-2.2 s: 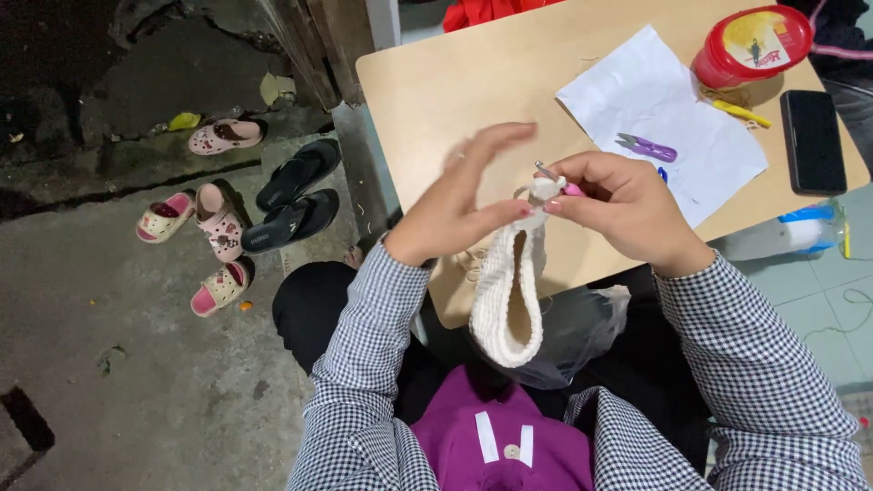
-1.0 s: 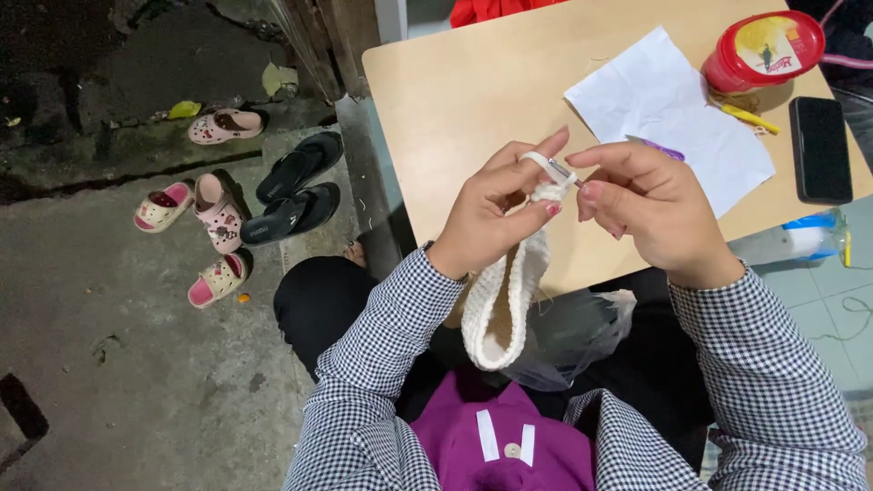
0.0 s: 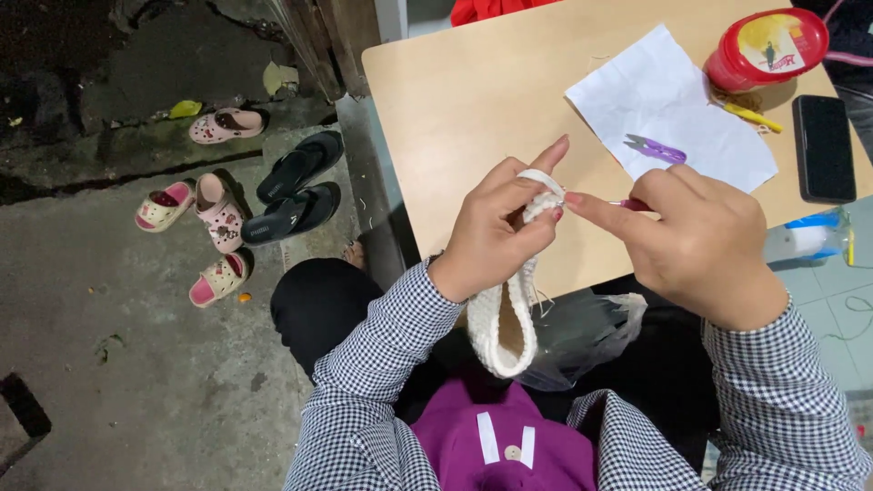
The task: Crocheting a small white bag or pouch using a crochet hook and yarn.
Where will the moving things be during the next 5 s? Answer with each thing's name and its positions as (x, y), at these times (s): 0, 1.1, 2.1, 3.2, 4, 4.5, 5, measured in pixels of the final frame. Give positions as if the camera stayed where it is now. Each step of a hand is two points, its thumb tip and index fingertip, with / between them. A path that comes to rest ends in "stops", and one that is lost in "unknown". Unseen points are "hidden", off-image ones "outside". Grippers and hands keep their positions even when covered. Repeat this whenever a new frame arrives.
white crocheted pouch with its working yarn: (503, 303) (532, 302) (512, 312) (507, 307) (512, 312) (490, 306) (487, 310)
pink-handled crochet hook: (625, 205) (568, 201) (578, 220) (597, 225) (583, 217) (594, 210) (593, 223)
left hand: (554, 212)/(555, 216) (556, 202)/(563, 176) (528, 208)/(526, 212) (540, 224)/(570, 210) (567, 216)/(576, 188) (553, 223)/(550, 219) (548, 241)/(539, 238)
right hand: (648, 188)/(568, 187) (576, 211)/(571, 198) (571, 221)/(571, 205) (605, 231)/(574, 211) (585, 217)/(575, 179) (610, 211)/(600, 205) (630, 213)/(596, 220)

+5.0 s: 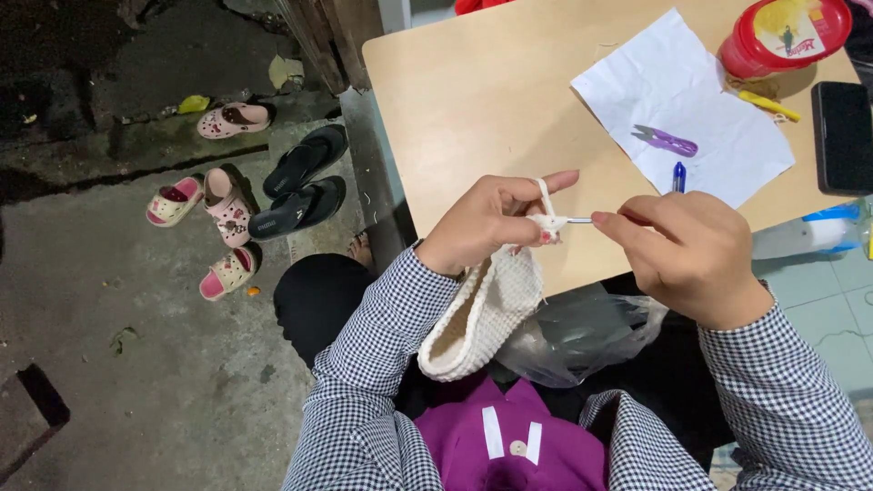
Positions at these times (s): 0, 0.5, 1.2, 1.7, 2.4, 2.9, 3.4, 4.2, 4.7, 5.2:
white crocheted pouch with its working yarn: (486, 308) (486, 307) (525, 300) (540, 283) (514, 302) (535, 291) (547, 284) (542, 286) (571, 258) (580, 258)
pink-handled crochet hook: (595, 220) (610, 224) (580, 218) (579, 206) (614, 222) (637, 217) (604, 210) (593, 210) (604, 223) (605, 222)
left hand: (549, 239)/(538, 235) (554, 232)/(556, 236) (539, 253)/(559, 193) (549, 235)/(544, 164) (546, 238)/(548, 234) (553, 223)/(560, 172) (570, 214)/(560, 193) (572, 227)/(546, 228) (568, 243)/(535, 151) (544, 224)/(552, 171)
right hand: (634, 209)/(598, 217) (617, 227)/(599, 216) (592, 223)/(561, 208) (580, 211)/(562, 188) (628, 206)/(571, 225) (654, 206)/(570, 199) (605, 219)/(579, 198) (605, 210)/(588, 204) (607, 228)/(577, 217) (597, 235)/(571, 217)

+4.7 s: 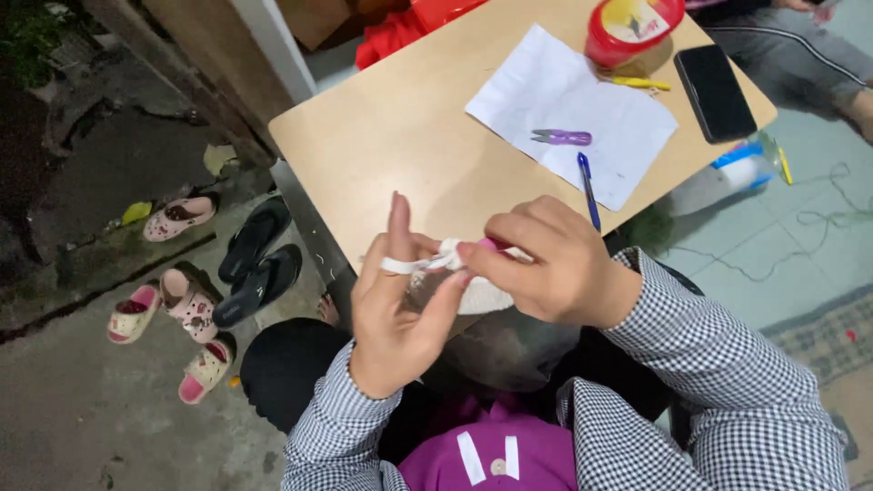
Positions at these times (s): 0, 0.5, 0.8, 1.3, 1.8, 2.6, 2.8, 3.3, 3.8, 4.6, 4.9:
white crocheted pouch with its working yarn: (467, 286) (472, 285) (473, 287) (473, 295) (474, 300) (473, 268) (466, 271) (465, 280) (475, 289) (467, 287) (465, 294)
pink-handled crochet hook: (486, 245) (485, 245) (488, 243) hidden hidden (489, 200) (476, 200) (472, 210) (490, 224) stops
left hand: (464, 271)/(397, 204) (434, 262)/(413, 220) (433, 253)/(413, 218) (446, 265)/(453, 250) (438, 263)/(445, 246) (424, 221)/(387, 214) (479, 244)/(421, 221) (421, 259)/(443, 232) (476, 240)/(424, 193) (450, 231)/(443, 211) (444, 229)/(435, 201)
right hand: (489, 249)/(461, 247) (481, 259)/(453, 250) (477, 254)/(450, 237) (476, 263)/(441, 238) (455, 267)/(421, 241) (502, 201)/(465, 175) (498, 205)/(460, 184) (494, 222)/(453, 190) (488, 231)/(495, 213) (491, 234)/(490, 227) (496, 235)/(497, 227)

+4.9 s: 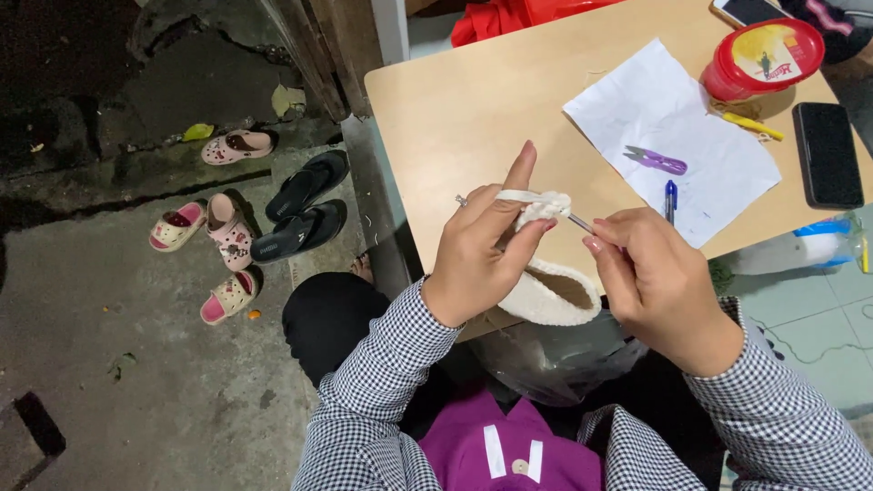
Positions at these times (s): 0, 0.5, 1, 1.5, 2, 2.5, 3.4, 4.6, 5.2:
white crocheted pouch with its working yarn: (548, 288) (542, 295) (541, 292) (541, 288) (533, 296) (527, 300) (536, 316) (476, 330) (475, 340)
pink-handled crochet hook: (591, 229) (591, 235) (588, 230) (587, 222) (589, 224) (596, 245) (583, 230) (605, 250) (573, 242)
left hand: (547, 219)/(550, 189) (536, 221)/(556, 176) (535, 216)/(552, 164) (537, 208)/(553, 195) (546, 212)/(547, 216) (544, 233)/(538, 240) (557, 233)/(553, 237) (553, 252)/(561, 252) (550, 251)/(546, 245)
right hand: (597, 240)/(601, 231) (603, 245)/(607, 246) (597, 236)/(620, 257) (601, 221)/(615, 251) (599, 240)/(615, 253) (610, 256)/(606, 254) (586, 237)/(567, 208) (620, 250)/(601, 248) (575, 253)/(549, 222)

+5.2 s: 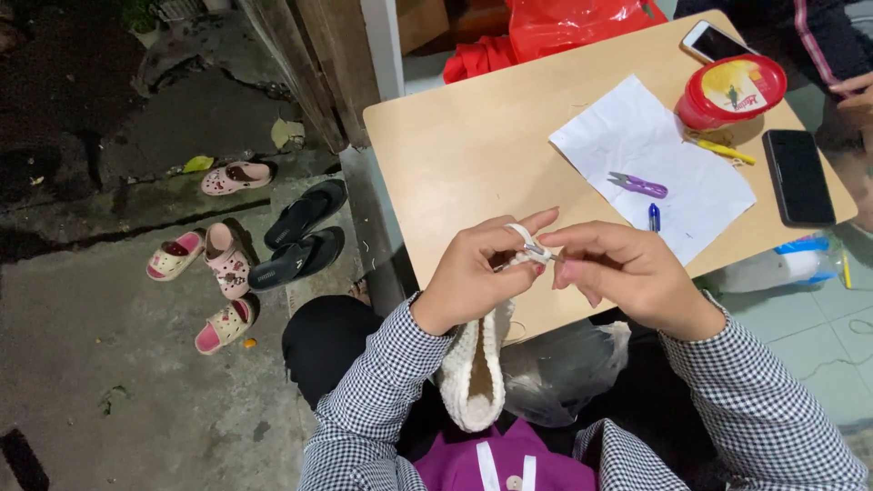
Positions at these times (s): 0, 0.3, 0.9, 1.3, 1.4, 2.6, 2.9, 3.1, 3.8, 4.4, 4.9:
white crocheted pouch with its working yarn: (475, 356) (478, 364) (486, 362) (505, 349) (510, 349) (556, 232) (585, 209) (596, 223) (548, 276) (547, 271) (555, 296)
pink-handled crochet hook: (563, 261) (561, 272) (570, 274) (582, 257) (582, 256) (619, 189) (655, 151) (654, 183) (578, 233) (557, 225) (574, 238)
left hand: (542, 269)/(538, 264) (549, 276)/(549, 270) (556, 286)/(560, 272) (575, 269)/(577, 260) (576, 261)/(574, 257) (537, 259)/(538, 196) (536, 321)/(555, 298) (527, 397)/(581, 381) (547, 282)/(531, 202) (534, 256)/(531, 215) (555, 267)/(542, 197)
right hand: (565, 270)/(541, 243) (559, 281)/(539, 256) (567, 285)/(549, 256) (575, 268)/(571, 234) (576, 261)/(575, 236) (591, 206)/(600, 171) (629, 162)/(635, 138) (637, 199)/(625, 172) (563, 250)/(551, 232) (559, 231)/(542, 215) (576, 243)/(562, 206)

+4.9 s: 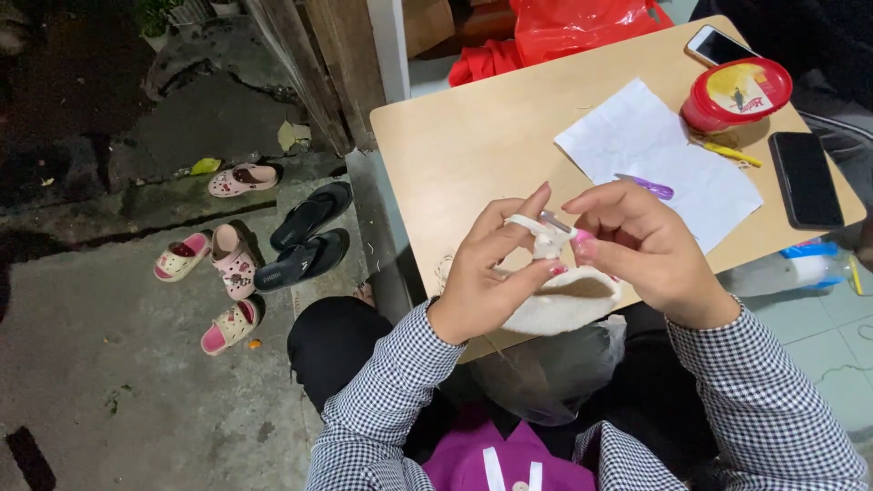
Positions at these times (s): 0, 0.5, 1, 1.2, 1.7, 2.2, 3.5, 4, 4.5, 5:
white crocheted pouch with its working yarn: (559, 293) (538, 298) (535, 304) (537, 299) (546, 297) (553, 299) (544, 305) (533, 301) (539, 293) (542, 303)
pink-handled crochet hook: (578, 236) (566, 239) (571, 246) (599, 246) (601, 257) (580, 261) (571, 266) (567, 253) (606, 253) (592, 260)
left hand: (559, 264)/(546, 195) (542, 260)/(542, 231) (535, 255)/(538, 249) (538, 257)/(540, 244) (538, 254)/(527, 210) (537, 244)/(538, 201) (533, 269)/(538, 265) (518, 252)/(512, 178) (530, 242)/(548, 198) (545, 267)/(561, 253)
right hand: (581, 241)/(567, 204) (564, 245)/(546, 222) (595, 241)/(554, 243) (615, 238)/(550, 244) (616, 248)/(550, 240) (576, 263)/(556, 230) (565, 264)/(559, 252) (572, 261)/(569, 248) (614, 250)/(568, 227) (595, 262)/(570, 250)

